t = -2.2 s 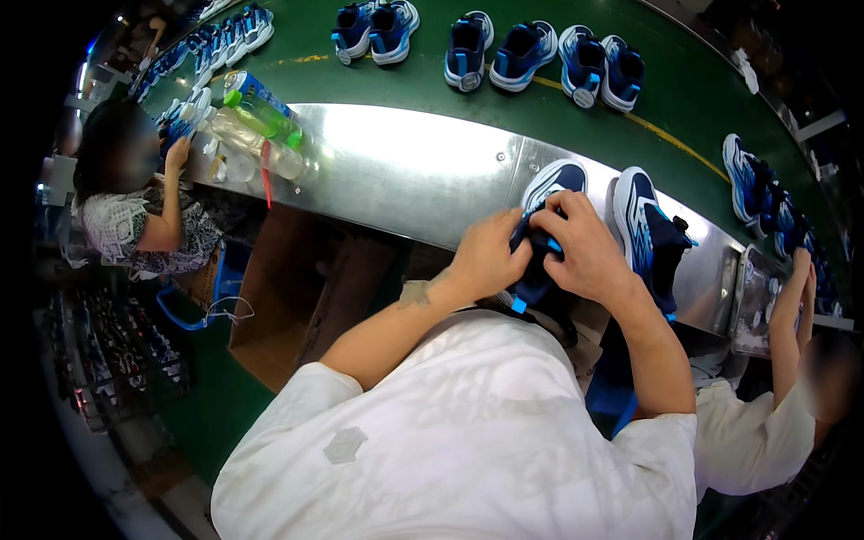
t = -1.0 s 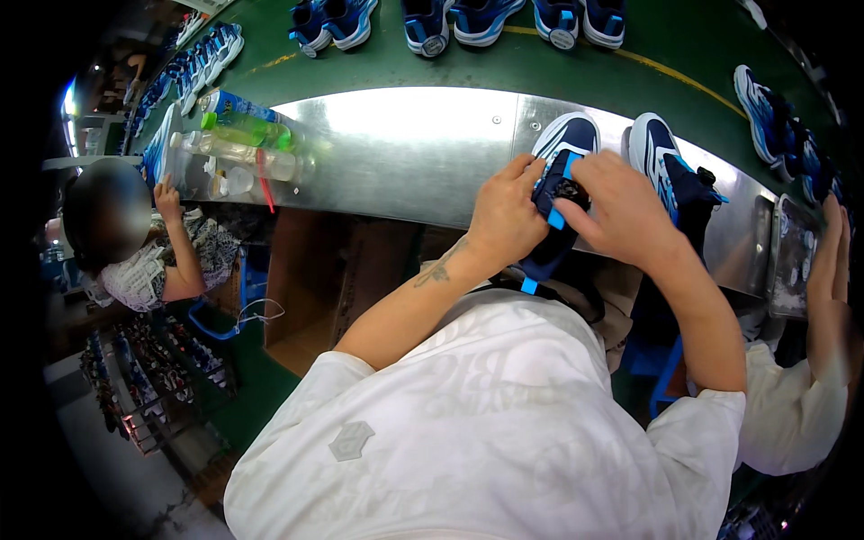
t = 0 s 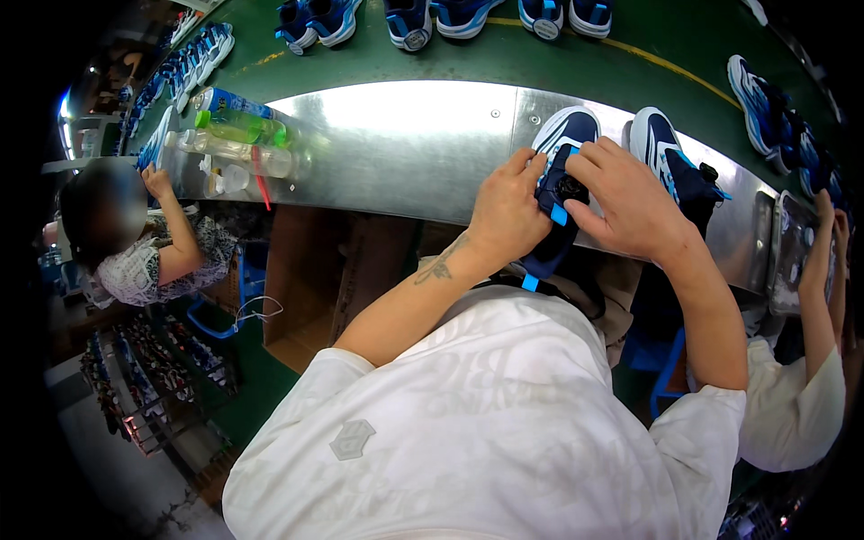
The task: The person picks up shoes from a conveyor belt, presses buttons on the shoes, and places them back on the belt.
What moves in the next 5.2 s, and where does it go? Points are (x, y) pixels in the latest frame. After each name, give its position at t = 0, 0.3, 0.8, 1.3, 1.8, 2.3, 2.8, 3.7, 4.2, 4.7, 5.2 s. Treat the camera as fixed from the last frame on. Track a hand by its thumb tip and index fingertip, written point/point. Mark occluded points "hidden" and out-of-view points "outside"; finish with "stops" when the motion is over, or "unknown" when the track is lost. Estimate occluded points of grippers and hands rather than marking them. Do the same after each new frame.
navy and white sneaker: (558, 186) (560, 186) (556, 185) (560, 185) (469, 139) stops
navy and white sneaker: (675, 175) (675, 175) (675, 175) (675, 175) (676, 201) (583, 195) (583, 197) (586, 189) stops
left hand: (541, 201)/(545, 161) (544, 202)/(546, 161) (545, 201)/(546, 160) (544, 200)/(548, 161) (460, 152)/(446, 115) (562, 200)/(559, 188) (579, 197)/(567, 166) (565, 197)/(572, 157) stops
right hand: (567, 205)/(580, 183) (569, 206)/(585, 186) (559, 201)/(578, 185) (543, 185)/(584, 202) (706, 211)/(699, 175) (598, 205)/(580, 181) (617, 192)/(604, 163) (584, 197)/(604, 189) (590, 202)/(605, 185) (587, 196)/(607, 182) (579, 204)/(613, 204)

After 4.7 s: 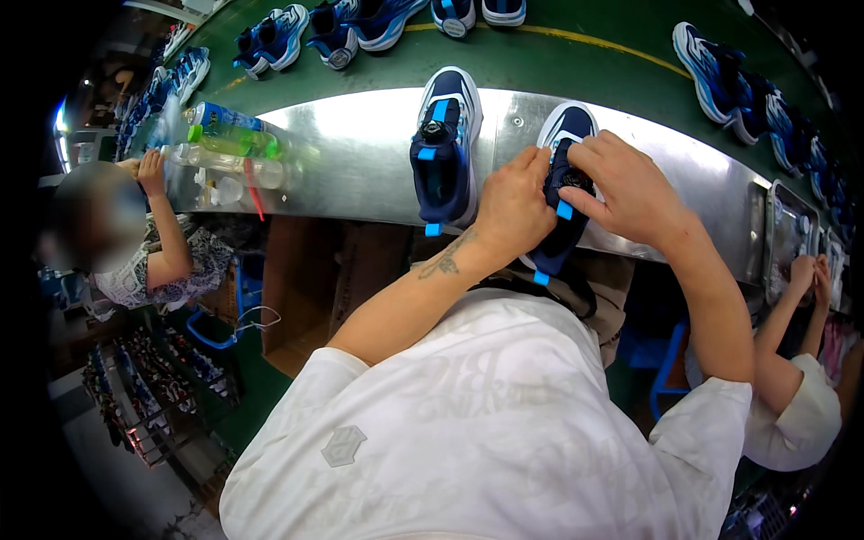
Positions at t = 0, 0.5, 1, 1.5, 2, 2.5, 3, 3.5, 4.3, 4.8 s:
navy and white sneaker: (447, 146) (447, 146) (447, 146) (447, 146) (447, 146) (491, 120) (508, 0) stops
navy and white sneaker: (566, 184) (563, 184) (559, 182) (555, 186) (558, 177) (552, 108) outside stops
navy and white sneaker: (705, 74) (705, 74) (705, 74) (705, 74) (705, 74) (705, 74) (705, 74) (689, 51) (570, 189) (569, 193)
navy and white sneaker: (745, 105) (745, 105) (745, 105) (745, 105) (745, 105) (745, 105) (745, 105) (717, 103) (700, 201) (698, 196)
left hand: (545, 196)/(550, 156) (544, 195)/(551, 157) (544, 196)/(548, 155) (546, 202)/(538, 161) (501, 178)/(494, 149) (431, 121)/(446, 127) (437, 129)/(435, 123) (447, 127)/(443, 118) (543, 194)/(537, 182) (546, 206)/(547, 181)
right hand: (564, 190)/(584, 176) (558, 199)/(593, 197) (548, 178)/(582, 197) (565, 200)/(594, 219) (534, 264)/(520, 245) (506, 200)/(516, 163) (603, 32)/(603, 17) (680, 109)/(675, 88) (659, 238)/(670, 183) (575, 207)/(550, 177)

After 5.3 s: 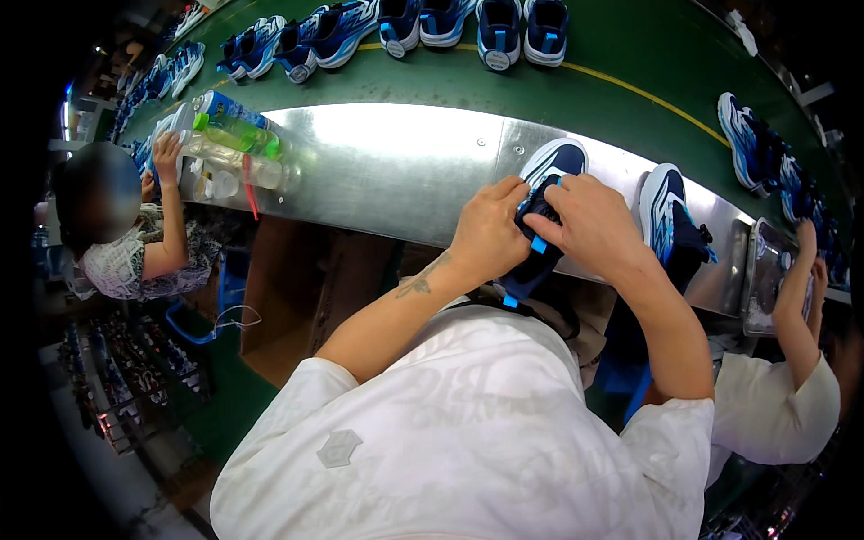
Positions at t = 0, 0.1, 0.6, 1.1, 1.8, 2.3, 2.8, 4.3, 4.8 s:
navy and white sneaker: (543, 216) (543, 217) (546, 216) (546, 215) (545, 216) (544, 217) (545, 215) (444, 160) (444, 160)
navy and white sneaker: (672, 227) (672, 227) (672, 227) (672, 227) (672, 227) (672, 227) (672, 227) (566, 219) (567, 216)
left hand: (523, 223)/(530, 193) (521, 223)/(531, 193) (520, 225)/(535, 189) (522, 224)/(534, 187) (524, 225)/(536, 184) (526, 227)/(537, 180) (519, 230)/(535, 183) (546, 239)/(531, 211) (553, 225)/(552, 192)
right hand: (545, 225)/(556, 204) (542, 227)/(555, 207) (545, 231)/(566, 216) (548, 230)/(565, 215) (554, 235)/(562, 216) (552, 235)/(569, 219) (531, 217)/(567, 237) (583, 245)/(573, 195) (575, 224)/(581, 207)

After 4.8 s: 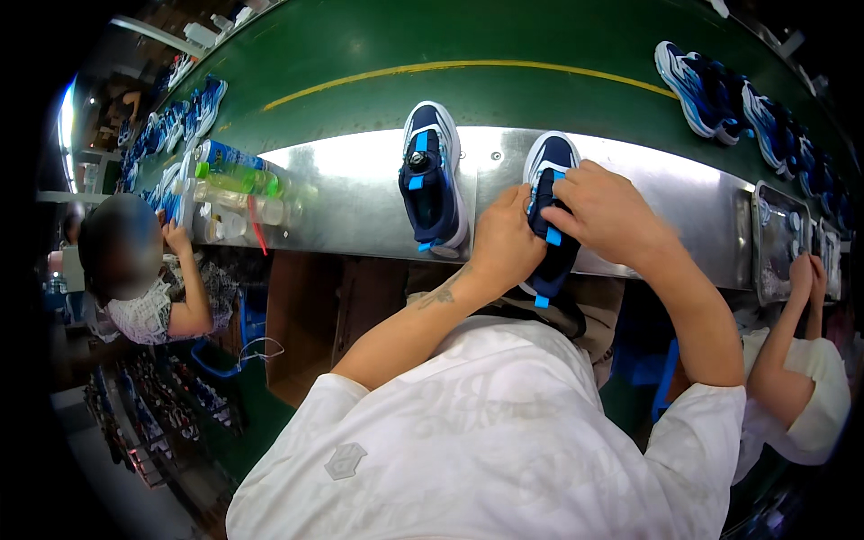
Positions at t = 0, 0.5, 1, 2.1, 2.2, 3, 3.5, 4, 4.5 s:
navy and white sneaker: (431, 177) (431, 177) (431, 177) (431, 177) (431, 177) (406, 181) (433, 24) (393, 54) (393, 54)
navy and white sneaker: (552, 212) (554, 210) (554, 211) (553, 213) (553, 212) (438, 153) outside (439, 42) (439, 42)
navy and white sneaker: (687, 89) (687, 89) (687, 89) (687, 89) (687, 89) (687, 89) (687, 89) (643, 66) (470, 129)
navy and white sneaker: (722, 105) (722, 105) (722, 105) (722, 105) (722, 105) (722, 105) (722, 105) (688, 76) (591, 173)
left hand: (542, 223)/(537, 191) (533, 231)/(533, 196) (535, 231)/(535, 195) (541, 229)/(534, 198) (541, 228)/(534, 197) (383, 169)/(386, 165) (382, 172)/(384, 167) (385, 173)/(387, 170) (530, 182)/(487, 165)
right hand: (561, 218)/(566, 201) (553, 224)/(570, 210) (561, 230)/(573, 212) (570, 239)/(587, 184) (572, 238)/(589, 184) (453, 240)/(448, 206) (478, 51)/(479, 35) (684, 122)/(682, 101) (585, 245)/(574, 170)

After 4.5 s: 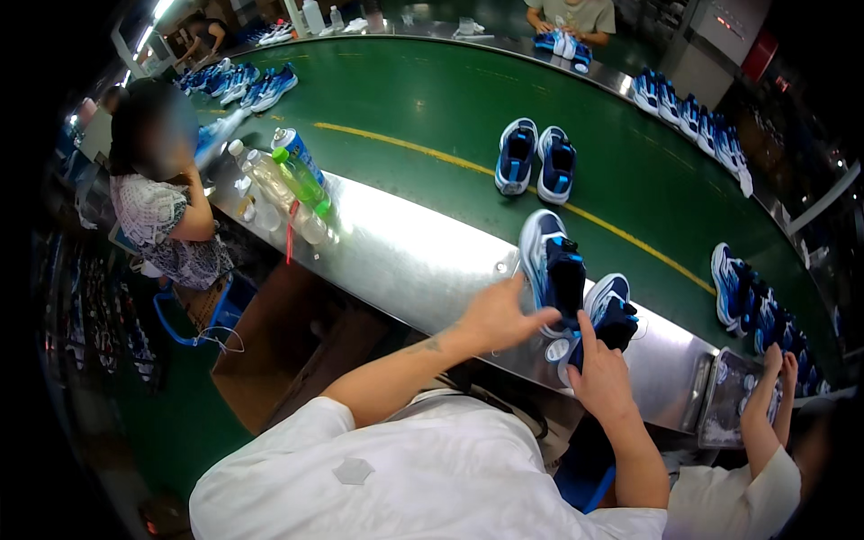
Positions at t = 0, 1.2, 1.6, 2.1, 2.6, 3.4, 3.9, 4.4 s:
navy and white sneaker: (551, 267) (542, 368) (545, 356) (544, 348) stops
navy and white sneaker: (606, 321) (639, 352) stops
left hand: (549, 310)/(518, 283) (527, 360)/(526, 338) (522, 355)/(535, 324) (518, 352)/(532, 325) stops
right hand: (570, 372)/(585, 312) (548, 370)/(543, 337) (539, 357)/(557, 349) (538, 354)/(560, 352) (537, 353)/(553, 345) (535, 355)/(560, 363) (533, 343)/(558, 361) (539, 355)/(563, 354)

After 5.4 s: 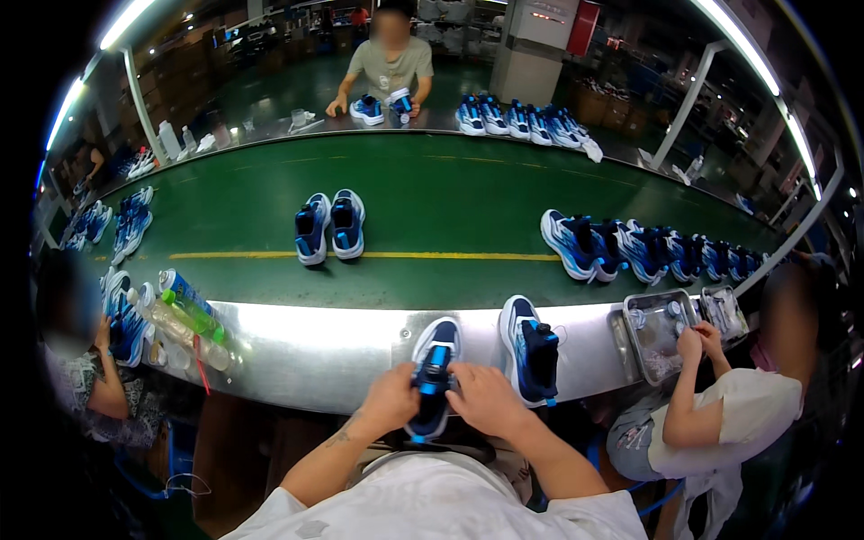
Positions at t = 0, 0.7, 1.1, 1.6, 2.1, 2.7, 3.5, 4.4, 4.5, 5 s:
navy and white sneaker: (432, 375) (328, 346) stops
navy and white sneaker: (529, 350) (525, 354) (458, 372) (460, 389) (431, 373) (412, 362) stops
left hand: (412, 389)/(415, 370) (407, 377)/(403, 350) (449, 377)/(438, 384) (477, 372)/(483, 349) (455, 395)/(464, 381) (419, 363)/(413, 348) (411, 374)/(403, 346) stops
right hand: (453, 397)/(458, 371) (527, 359)/(523, 331) (470, 364)/(454, 348) (477, 373)/(490, 332) (451, 383)/(462, 338) (426, 349)/(427, 342) (425, 368)/(441, 360) (417, 367)/(436, 362) (417, 366)/(433, 355) (422, 368)/(432, 355)

